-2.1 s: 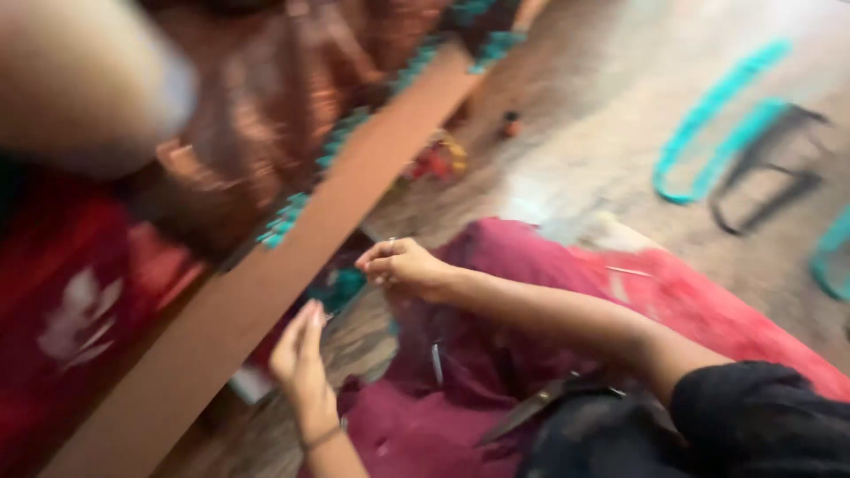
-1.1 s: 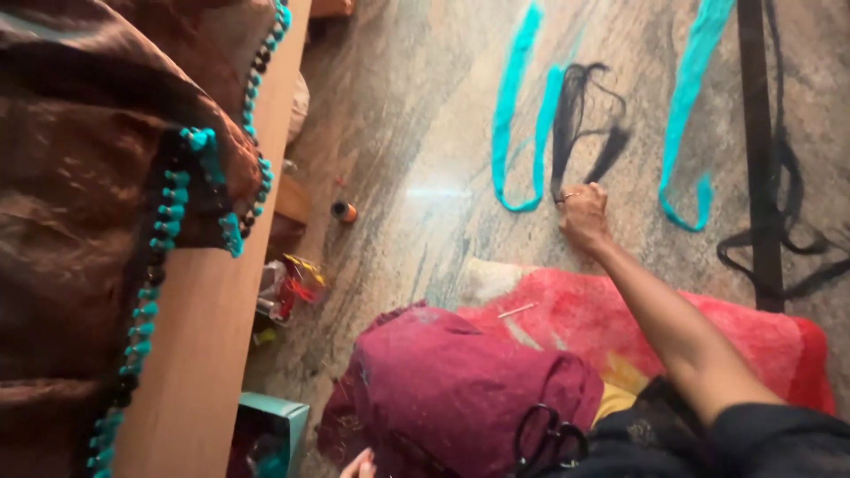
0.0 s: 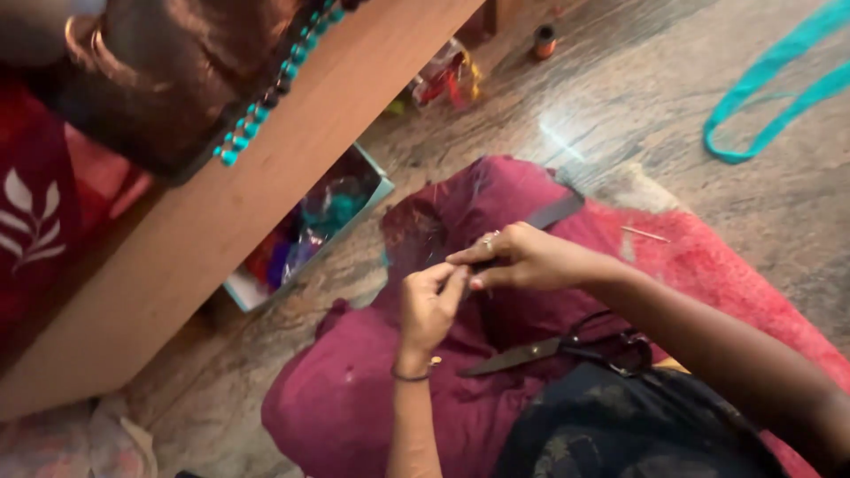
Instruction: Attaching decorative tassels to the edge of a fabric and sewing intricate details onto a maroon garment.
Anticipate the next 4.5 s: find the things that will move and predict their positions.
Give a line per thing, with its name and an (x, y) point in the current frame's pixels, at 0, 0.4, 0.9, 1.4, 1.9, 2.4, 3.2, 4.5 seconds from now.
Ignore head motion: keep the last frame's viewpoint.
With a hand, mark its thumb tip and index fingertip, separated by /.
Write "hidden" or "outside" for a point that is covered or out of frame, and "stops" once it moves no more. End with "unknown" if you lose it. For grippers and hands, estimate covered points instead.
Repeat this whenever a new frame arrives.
black thread bundle: (547, 216) (338, 410) outside (318, 474) outside outside (388, 455) outside
long metal needle: (644, 234) (644, 234) (644, 234) (644, 234) (644, 234) (644, 234) (644, 234) (463, 278)
left hand: (462, 271)/(471, 279) (286, 459)/(301, 458) outside (317, 411)/(293, 404) (481, 343)/(468, 340) (489, 326)/(470, 312) (500, 322)/(491, 315) (421, 310)/(424, 304)
right hand: (481, 279)/(460, 255) (472, 302)/(467, 302) (454, 310)/(450, 306) (452, 325)/(448, 321) (486, 341)/(482, 342) (492, 315)/(484, 312) (505, 311)/(496, 310) (472, 279)/(464, 272)

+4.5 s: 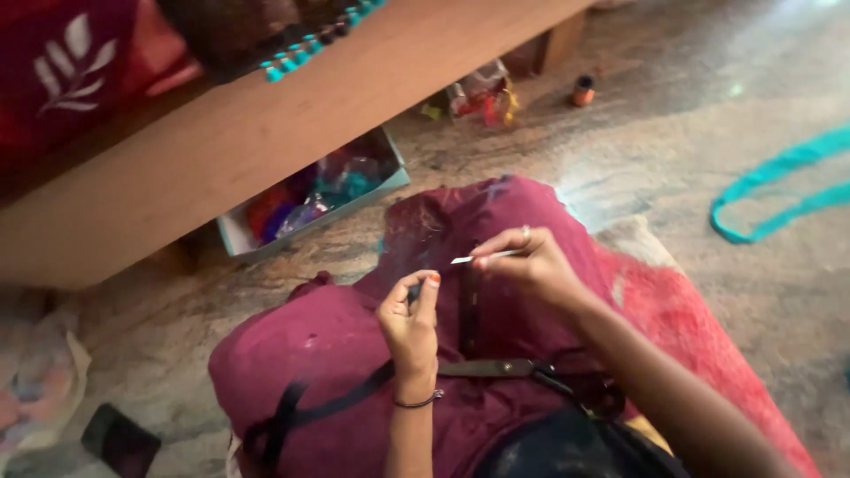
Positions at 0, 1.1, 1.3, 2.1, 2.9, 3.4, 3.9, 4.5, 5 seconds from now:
black thread bundle: (335, 402) (305, 414) (304, 414) (315, 402) stops
long metal needle: (478, 258) (432, 279) (429, 276) (419, 274) (427, 287) (431, 295) (437, 296) (444, 298) (432, 293)
left hand: (430, 278)/(433, 274) (402, 285)/(408, 284) (402, 281)/(408, 281) (389, 273)/(397, 271) (399, 271)/(407, 267) (414, 274)/(417, 274) (413, 265)/(420, 270) (433, 273)/(429, 261) (422, 267)/(423, 265)
right hand: (485, 262)/(479, 253) (433, 277)/(441, 276) (433, 274)/(442, 273) (420, 274)/(421, 275) (425, 274)/(419, 267) (425, 275)/(418, 268) (423, 267)/(426, 259) (439, 256)/(436, 266) (434, 272)/(424, 259)

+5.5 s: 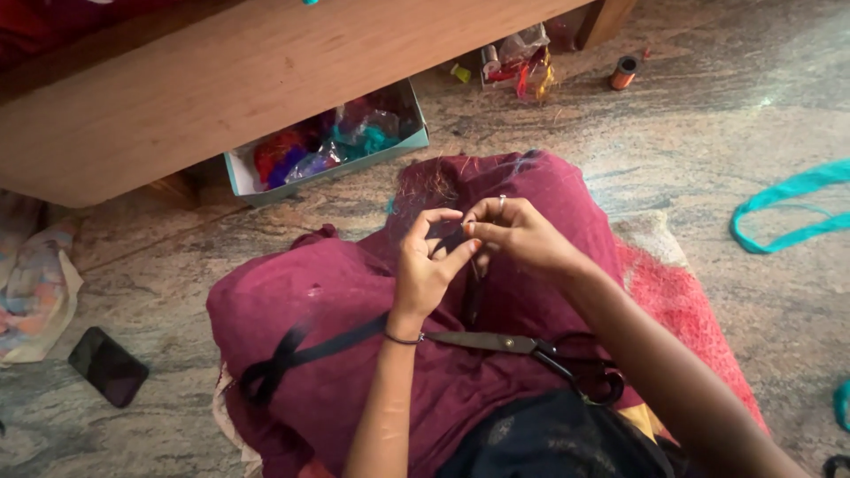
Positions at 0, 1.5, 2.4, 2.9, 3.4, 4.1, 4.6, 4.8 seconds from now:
black thread bundle: (335, 343) (346, 337) (376, 327) (415, 308) (408, 308) (411, 299) (405, 299) (398, 303)
long metal needle: (474, 263) (488, 254) (531, 215) (555, 203) (550, 210) (555, 201) (549, 198) (547, 200)
left hand: (468, 239)/(457, 220) (461, 218)/(461, 223) (525, 204)/(520, 216) (546, 195)/(535, 194) (537, 197)/(533, 207) (526, 202)/(529, 209) (524, 195)/(522, 192) (529, 191)/(521, 194)
right hand: (471, 227)/(466, 228) (478, 228)/(472, 226) (550, 210)/(543, 203) (563, 213)/(554, 217) (555, 219)/(554, 202) (561, 209)/(561, 203) stops

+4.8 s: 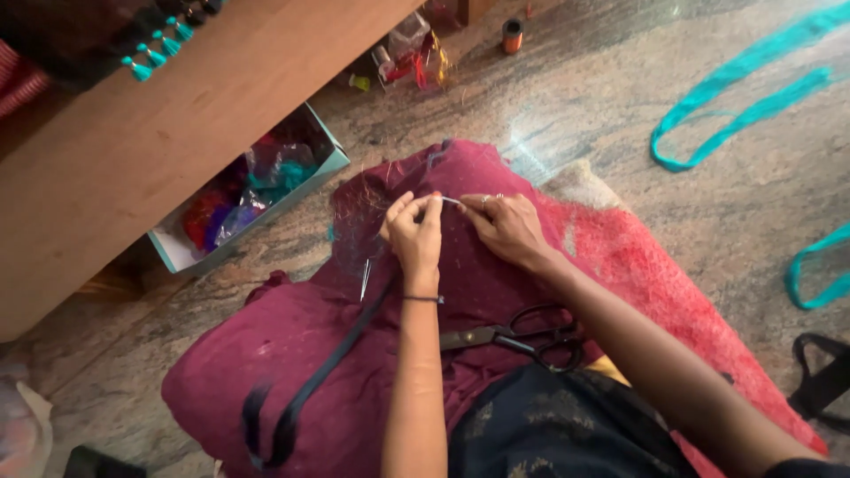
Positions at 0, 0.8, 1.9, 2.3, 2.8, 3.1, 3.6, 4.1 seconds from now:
black thread bundle: (343, 348) (369, 341) (308, 188) (295, 189) (381, 210) (410, 243) (413, 232) (456, 136)
long metal needle: (453, 200) (449, 201) (221, 155) (153, 147) hidden hidden hidden outside
left hand: (436, 195)/(432, 199) (452, 273)/(446, 277) (369, 249)/(378, 246) (373, 235)/(381, 228) (374, 237)/(368, 216) (313, 172)/(304, 121) (343, 179)/(349, 163) (414, 11)/(422, 10)
right hand: (464, 206)/(462, 198) (454, 204)/(457, 194) (242, 150)/(246, 126) (193, 149)/(174, 123) (324, 116)/(337, 112) (355, 167)/(359, 151) (425, 106)/(428, 84) (428, 305)/(413, 292)

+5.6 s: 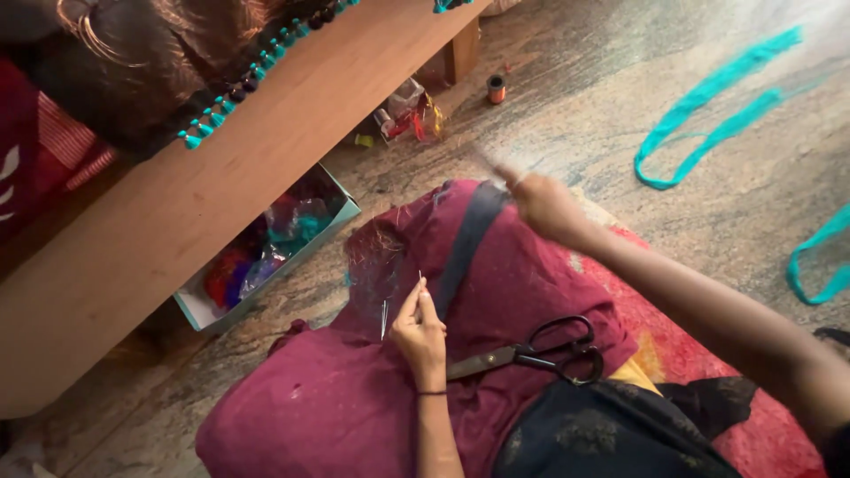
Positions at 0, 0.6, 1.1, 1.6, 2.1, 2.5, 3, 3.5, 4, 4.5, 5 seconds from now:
black thread bundle: (467, 242) (466, 243) (466, 245) (463, 241) (464, 229) (463, 244) (467, 250) (463, 257) (463, 259) (459, 264) (466, 259)
long metal needle: (420, 280) (415, 296) (417, 302) hidden hidden hidden hidden hidden hidden hidden hidden
brown comb: (497, 167) (519, 127) (515, 189) (493, 185) (502, 190) (508, 194) (526, 159) (494, 193) (494, 202) (479, 217) (492, 174)
left hand: (426, 290)/(425, 274) (418, 303)/(415, 293) (420, 301)/(414, 295) (427, 301)/(422, 294) (428, 302)/(423, 297) (427, 306)/(423, 301) (431, 319)/(430, 326) (432, 324)/(432, 334) stops
right hand: (506, 204)/(490, 181) (519, 143)/(515, 154) (522, 191)/(522, 187) (500, 205)/(495, 196) (489, 246)/(474, 232) (512, 211)/(505, 202) (537, 186)/(524, 178) (516, 202)/(507, 193) (522, 208)/(505, 197) (502, 236)/(486, 222) (510, 199)/(505, 190)

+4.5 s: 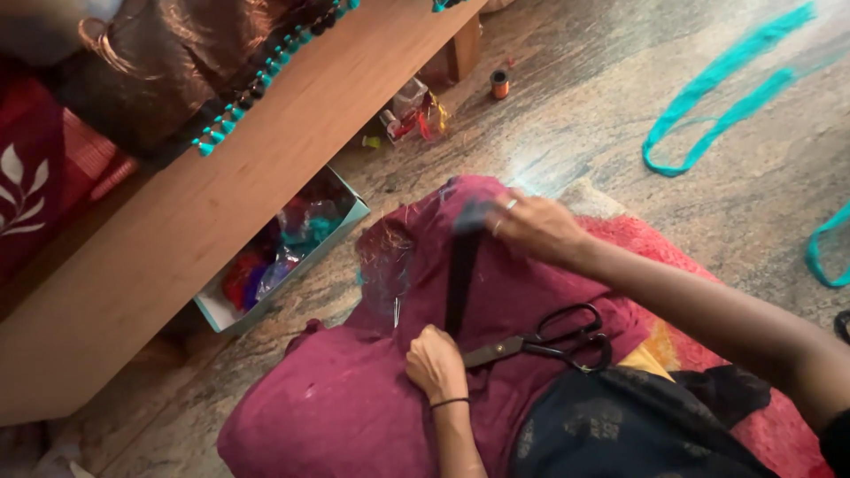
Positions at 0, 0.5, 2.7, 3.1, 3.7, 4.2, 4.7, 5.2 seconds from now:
black thread bundle: (461, 268) (468, 263) hidden outside outside (322, 351) (296, 254) (280, 225)
brown comb: (478, 220) (490, 177) (561, 252) (561, 252) (561, 252) hidden hidden hidden
right hand: (502, 239)/(486, 226) (510, 202)/(504, 193) (595, 170)/(589, 174) (564, 166)/(558, 168) unknown

